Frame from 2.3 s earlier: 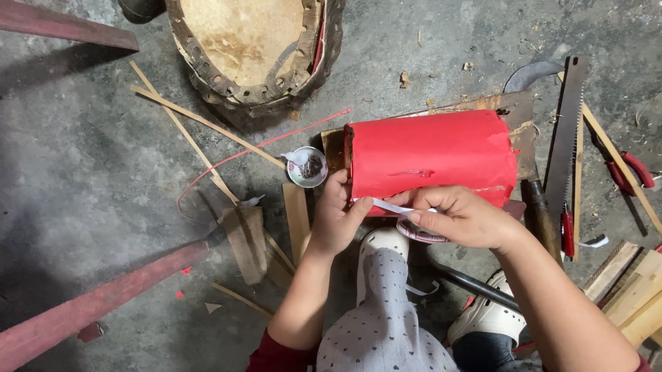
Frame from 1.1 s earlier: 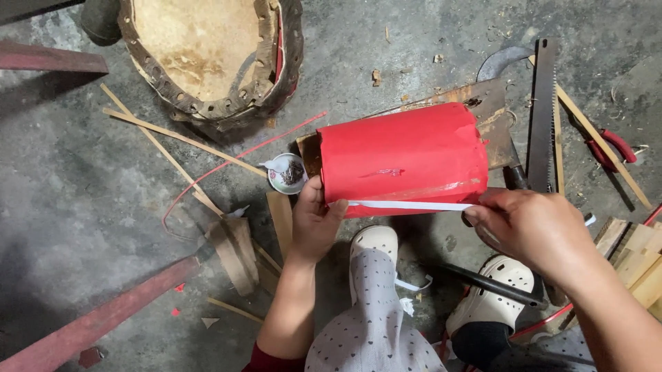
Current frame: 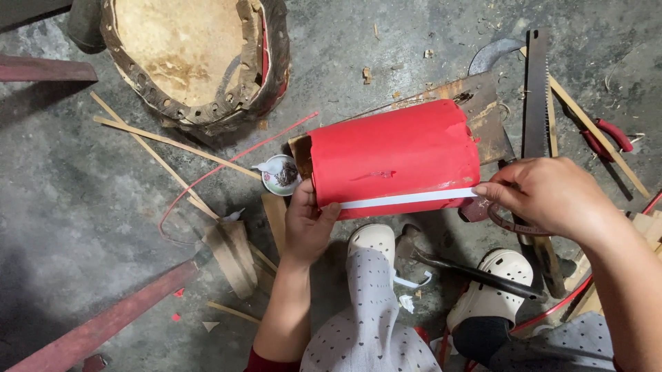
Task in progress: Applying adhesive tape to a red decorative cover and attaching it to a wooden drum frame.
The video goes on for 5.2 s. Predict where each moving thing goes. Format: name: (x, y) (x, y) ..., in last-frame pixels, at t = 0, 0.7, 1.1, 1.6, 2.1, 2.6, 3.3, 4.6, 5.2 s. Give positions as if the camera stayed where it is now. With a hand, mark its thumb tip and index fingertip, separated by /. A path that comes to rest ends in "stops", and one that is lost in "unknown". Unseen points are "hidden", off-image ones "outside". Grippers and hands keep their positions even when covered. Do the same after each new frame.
thin roll of white tape: (514, 220) (495, 200) (490, 189) (483, 175) (477, 162) (477, 162) (477, 162) (477, 162) (545, 103)
small red-handled scissors: (544, 217) (544, 217) (544, 217) (544, 217) (548, 202) (550, 194) (545, 185) (479, 181) (547, 146)
left hand: (336, 204)/(328, 183) (335, 205)/(329, 181) (335, 205)/(327, 181) (336, 205)/(327, 180) (331, 203)/(320, 178) (332, 198)/(331, 174) (332, 190)/(334, 167) (326, 194)/(328, 171) (334, 193)/(336, 171)
right hand: (480, 191)/(486, 199) (479, 186)/(485, 181) (478, 188)/(485, 182) (478, 185)/(473, 178) (529, 135)/(526, 125) (552, 197)/(552, 195) (552, 172)/(539, 160) (466, 189)/(458, 189) (510, 137)/(549, 131)

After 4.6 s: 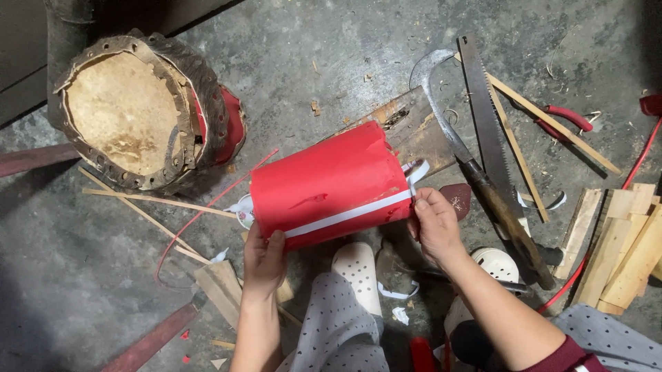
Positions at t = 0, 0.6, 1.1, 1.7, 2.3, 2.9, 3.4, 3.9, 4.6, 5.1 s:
red-covered wooden drum frame: (329, 185) (329, 188) (329, 190) (322, 187) (319, 185) (319, 186) (322, 187) (348, 177) (364, 168) (364, 172)
thin roll of white tape: (416, 170) (475, 107) (468, 103) (468, 103) (468, 103) (468, 103) (470, 110) (559, 197) (566, 206) (566, 206)
small red-handled scissors: (414, 196) (476, 150) (550, 129) (556, 208) (428, 212) (503, 197) (454, 134) (545, 213) (562, 229) (562, 229)
maroon sandpaper piece: (455, 199) (455, 199) (455, 199) (455, 199) (454, 192) hidden hidden (541, 217) stops
left hand: (277, 231)/(279, 208) (279, 230)/(280, 208) (278, 232)/(280, 208) (267, 228)/(261, 224) (270, 217)/(278, 210) (264, 214)/(276, 205) (274, 222)/(281, 205) (293, 211)/(297, 186) (333, 204)/(323, 196) (338, 201)/(326, 192)
right hand: (417, 200)/(412, 201) (454, 143)/(487, 132) (553, 143)/(554, 121) (568, 216)/(543, 190) (443, 216)/(429, 192) (504, 219)/(507, 190) (476, 138)/(459, 126) (538, 216)/(551, 207) (353, 286)/(343, 222) (388, 219)/(405, 154)

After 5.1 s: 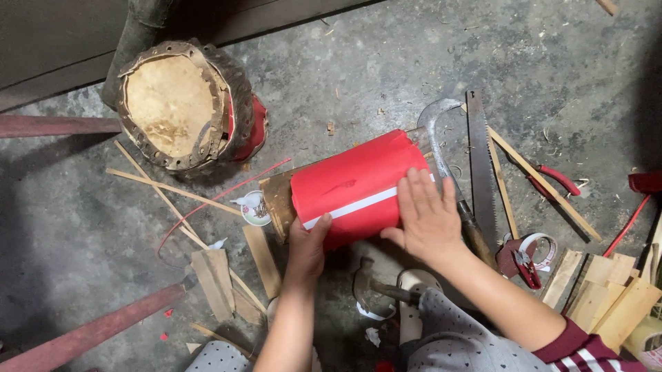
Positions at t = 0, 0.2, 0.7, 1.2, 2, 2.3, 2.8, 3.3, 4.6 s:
red-covered wooden drum frame: (361, 188) (358, 189) (363, 190) (362, 189) (365, 192) (368, 201) (368, 204) (374, 198) (374, 201)
left hand: (334, 207)/(325, 199) (333, 208)/(325, 202) (304, 221)/(275, 211) (399, 245)/(371, 193) (309, 218)/(317, 208) (326, 226)/(336, 225) (354, 233)/(367, 221) (379, 235)/(389, 213) (398, 231)/(411, 222)
right hand: (376, 234)/(400, 179) (387, 237)/(414, 174) (371, 232)/(398, 177) (373, 226)/(397, 177) (391, 218)/(423, 168) (442, 180)/(444, 157) (444, 167)/(455, 148) (399, 239)/(395, 232) (419, 226)/(414, 223)

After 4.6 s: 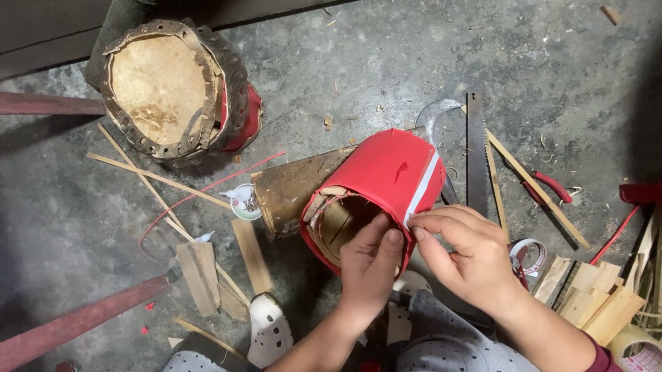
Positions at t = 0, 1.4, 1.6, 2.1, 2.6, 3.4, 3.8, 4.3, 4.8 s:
left hand: (397, 233)/(410, 224) (402, 225)/(411, 222) (404, 226)/(410, 209) (406, 228)/(411, 220) (402, 234)/(381, 227) (415, 236)/(405, 216) (418, 231)/(421, 212) (418, 232)/(425, 225) (408, 241)/(410, 240)
right hand: (419, 229)/(414, 225) (422, 225)/(419, 223) (422, 230)/(418, 222) (421, 228)/(418, 225) (423, 226)/(420, 227) (427, 222)/(423, 219) (428, 220)/(427, 214) (429, 221)/(422, 214) (418, 223)/(418, 227)

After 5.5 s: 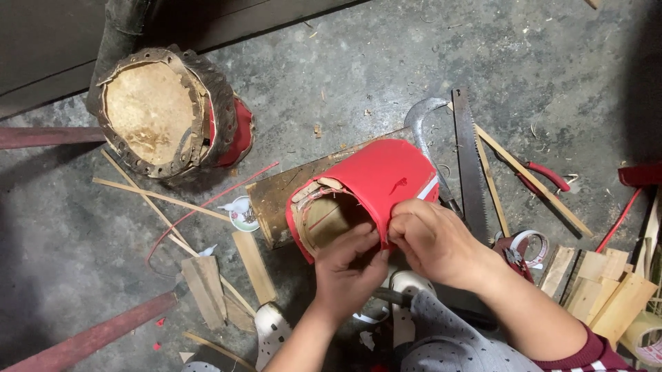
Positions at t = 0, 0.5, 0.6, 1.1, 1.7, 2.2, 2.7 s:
left hand: (387, 247)/(386, 248) (388, 249)/(386, 248) (393, 251)/(392, 243) (392, 255)/(393, 246) (388, 259)/(382, 246) (365, 244)/(358, 248) (364, 244)/(357, 249)
right hand: (400, 233)/(401, 237) (395, 239)/(396, 235) (399, 237)/(399, 238) (409, 235)/(405, 243) (404, 242)/(398, 237) (402, 253)/(397, 217) (420, 265)/(416, 203)

